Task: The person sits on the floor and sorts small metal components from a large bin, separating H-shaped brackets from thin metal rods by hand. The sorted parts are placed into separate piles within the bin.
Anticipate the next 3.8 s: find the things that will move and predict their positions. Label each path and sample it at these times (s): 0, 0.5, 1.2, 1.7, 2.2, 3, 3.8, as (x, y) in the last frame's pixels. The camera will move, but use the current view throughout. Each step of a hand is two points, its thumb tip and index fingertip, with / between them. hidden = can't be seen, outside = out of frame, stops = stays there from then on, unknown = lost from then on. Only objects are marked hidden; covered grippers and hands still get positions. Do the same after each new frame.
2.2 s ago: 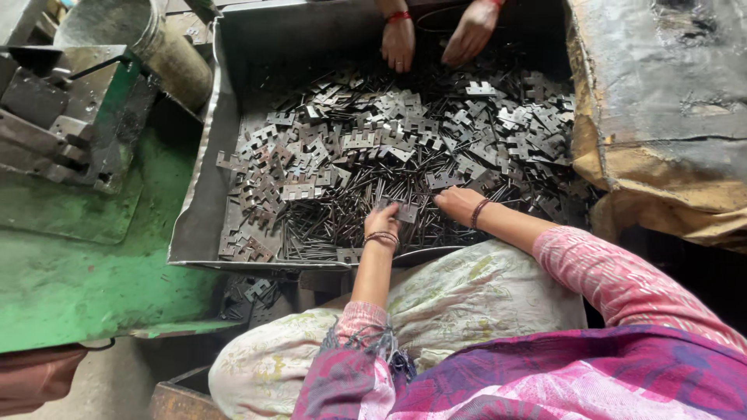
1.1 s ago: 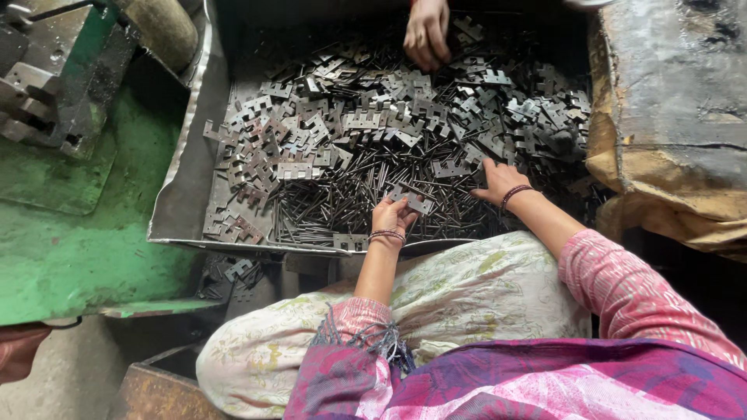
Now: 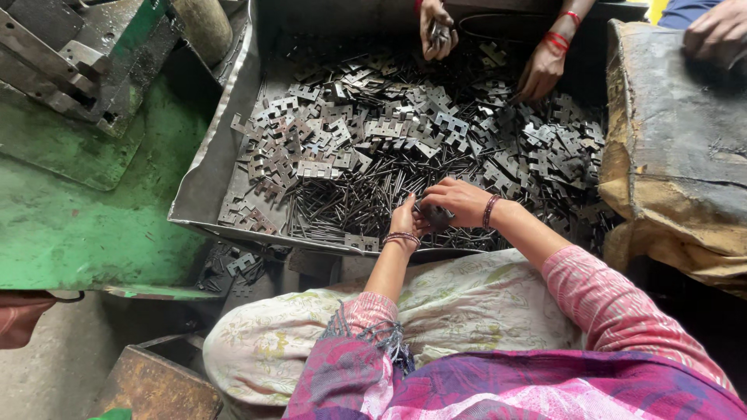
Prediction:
notched metal hinge plate: (419, 210) (428, 209) (710, 127) outside hidden hidden hidden
notched metal hinge plate: (437, 216) (436, 206) (716, 128) outside hidden hidden hidden
thin metal rod: hidden hidden hidden hidden (466, 204) (449, 194) hidden
left hand: (411, 193)/(424, 204) (417, 196)/(424, 196) (457, 162)/(455, 153) (459, 184)/(461, 180) (403, 196)/(407, 195) (433, 195)/(434, 190) (434, 202)/(430, 192)
right hand: (447, 221)/(421, 204) (443, 223)/(429, 194) (700, 149)/(694, 135) (588, 182)/(582, 174) (473, 212)/(480, 214) (456, 202)/(461, 204) (478, 186)/(486, 189)

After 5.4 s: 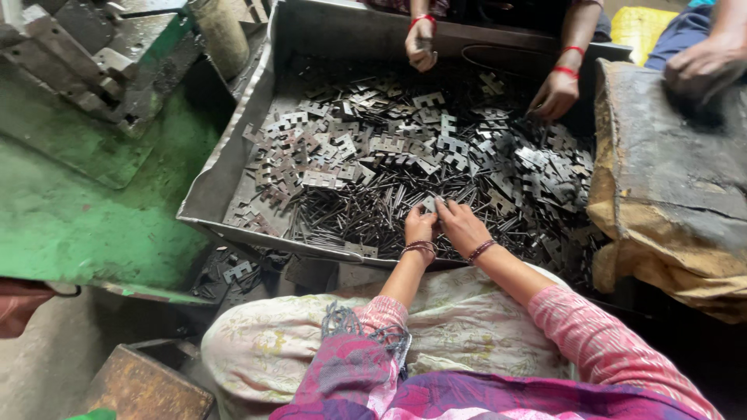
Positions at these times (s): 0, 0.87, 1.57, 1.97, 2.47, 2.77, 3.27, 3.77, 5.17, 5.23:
notched metal hinge plate: (320, 178) hidden (424, 199) (435, 196) (429, 206) (432, 198) (433, 217) (434, 218) (448, 208) (456, 208)
notched metal hinge plate: hidden hidden hidden hidden (502, 197) (502, 197) (496, 195) (489, 193) (454, 214) (462, 215)
thin metal rod: hidden hidden (456, 197) (449, 194) (438, 203) (439, 201) hidden hidden hidden hidden
left hand: (434, 213)/(430, 202) (323, 189)/(323, 181) (412, 208)/(419, 199) (429, 212)/(426, 199) (423, 213)/(427, 202) (431, 213)/(420, 192) (430, 221)/(422, 207) (430, 222)/(424, 208) (453, 218)/(443, 190) (462, 218)/(451, 188)

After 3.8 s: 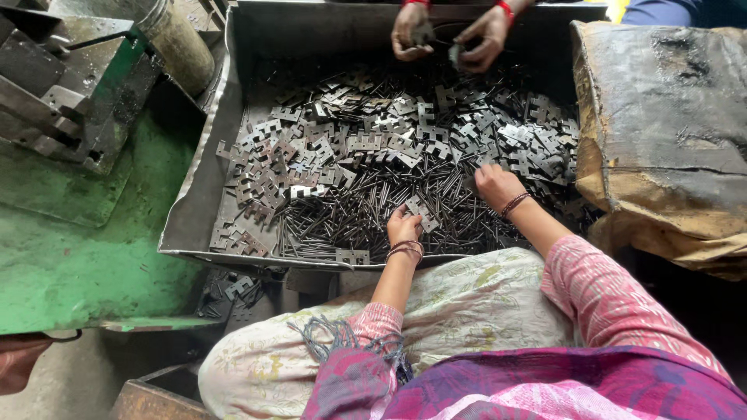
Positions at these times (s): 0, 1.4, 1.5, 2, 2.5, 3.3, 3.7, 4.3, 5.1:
notched metal hinge plate: (421, 213) (432, 204) (440, 202) hidden hidden hidden hidden hidden hidden
notched metal hinge plate: (474, 181) (440, 208) (449, 207) hidden hidden hidden hidden hidden hidden
notched metal hinge plate: (307, 190) (307, 190) (307, 190) (307, 190) (323, 186) (422, 191) (444, 192) (457, 207) hidden
left hand: (419, 216)/(411, 203) (441, 211)/(427, 183) (450, 210)/(434, 180) (336, 185)/(340, 169) (307, 193)/(308, 185) (411, 192)/(427, 186) (434, 193)/(442, 182) (442, 206)/(446, 208) (429, 208)/(437, 206)
right hand: (480, 185)/(481, 180) (445, 221)/(440, 195) (453, 220)/(447, 194) (622, 100)/(631, 75) (636, 138)/(635, 111) (546, 239)/(547, 236) (548, 242)/(551, 243) (551, 242)/(555, 242) (557, 259)/(556, 239)

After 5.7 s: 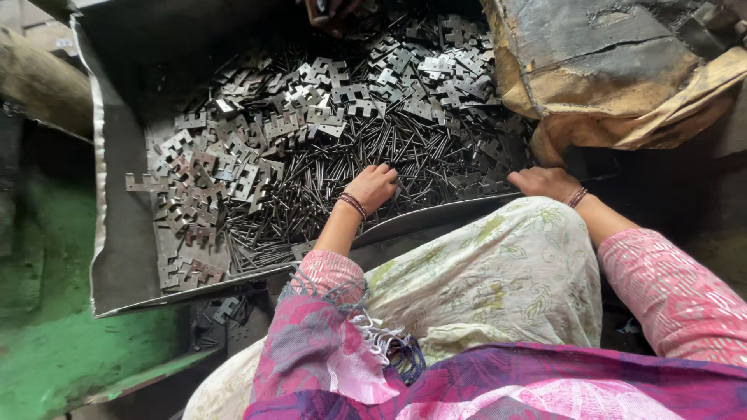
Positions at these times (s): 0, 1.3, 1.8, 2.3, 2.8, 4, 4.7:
thin metal rod: hidden (348, 214) (347, 196) (343, 190) hidden hidden hidden
left hand: (385, 191)/(385, 191) (329, 181)/(332, 183) (331, 186)/(336, 184) (334, 193)/(330, 192) (334, 194)/(335, 186) (341, 194)/(342, 182) (344, 192)/(343, 182)
right hand: (518, 194)/(516, 183) (351, 225)/(362, 218) (351, 203)/(361, 202) (347, 194)/(359, 193) (345, 193)/(355, 193) (385, 147)/(383, 139) (345, 211)/(336, 189)

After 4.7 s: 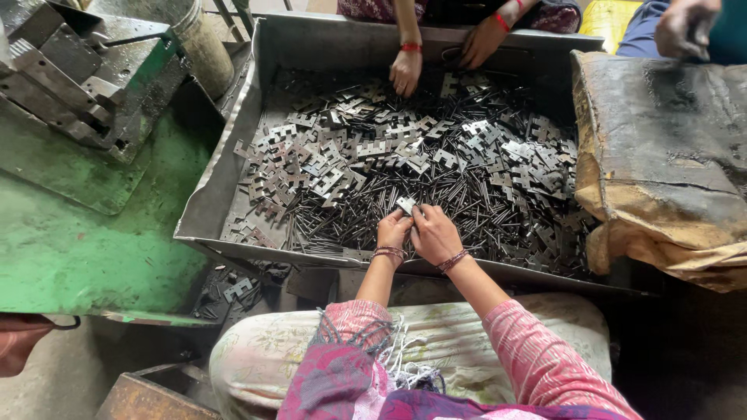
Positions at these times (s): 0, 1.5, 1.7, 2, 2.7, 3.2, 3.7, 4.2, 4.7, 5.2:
notched metal hinge plate: (405, 205) hidden hidden (680, 166) (680, 166) hidden hidden hidden hidden hidden
notched metal hinge plate: (412, 209) hidden hidden (682, 156) hidden hidden hidden hidden hidden hidden
notched metal hinge plate: hidden hidden hidden (351, 208) (384, 197) (413, 220) (411, 220) (415, 220) stops
notched metal hinge plate: hidden hidden hidden hidden hidden hidden hidden (513, 197) (492, 205) (439, 208)
thin metal rod: hidden hidden hidden hidden (454, 211) (425, 216) hidden hidden hidden hidden
left hand: (412, 218)/(414, 210) (341, 198)/(335, 197) (335, 209)/(329, 204) (341, 204)/(345, 201) (387, 200)/(385, 197) (411, 220)/(413, 215) (406, 219)/(409, 211) (411, 221)/(413, 214) stops

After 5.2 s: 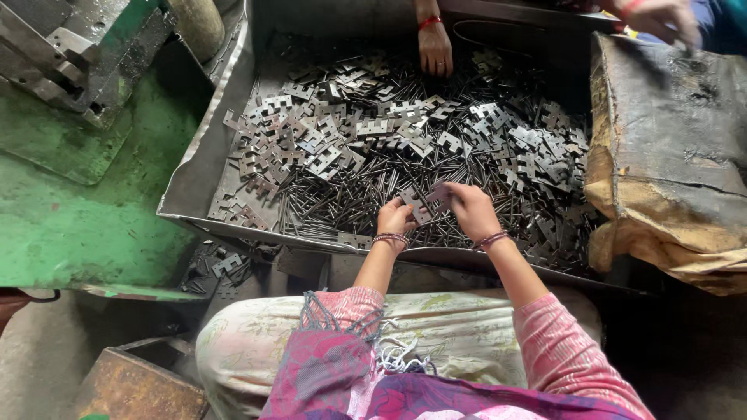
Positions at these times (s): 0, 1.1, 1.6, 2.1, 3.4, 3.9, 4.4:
notched metal hinge plate: (416, 204) (417, 197) (590, 150) hidden hidden hidden hidden
notched metal hinge plate: (440, 195) (424, 198) (594, 149) hidden hidden hidden hidden
notched metal hinge plate: (324, 163) (324, 163) (324, 163) hidden (432, 203) stops
notched metal hinge plate: hidden hidden hidden hidden hidden (530, 162) (489, 187)
left hand: (411, 206)/(415, 198) (416, 202)/(423, 196) (380, 184)/(383, 175) (329, 168)/(325, 164) (431, 207)/(429, 193) stops
right hand: (453, 199)/(446, 187) (419, 216)/(422, 190) (587, 169)/(584, 154) unknown

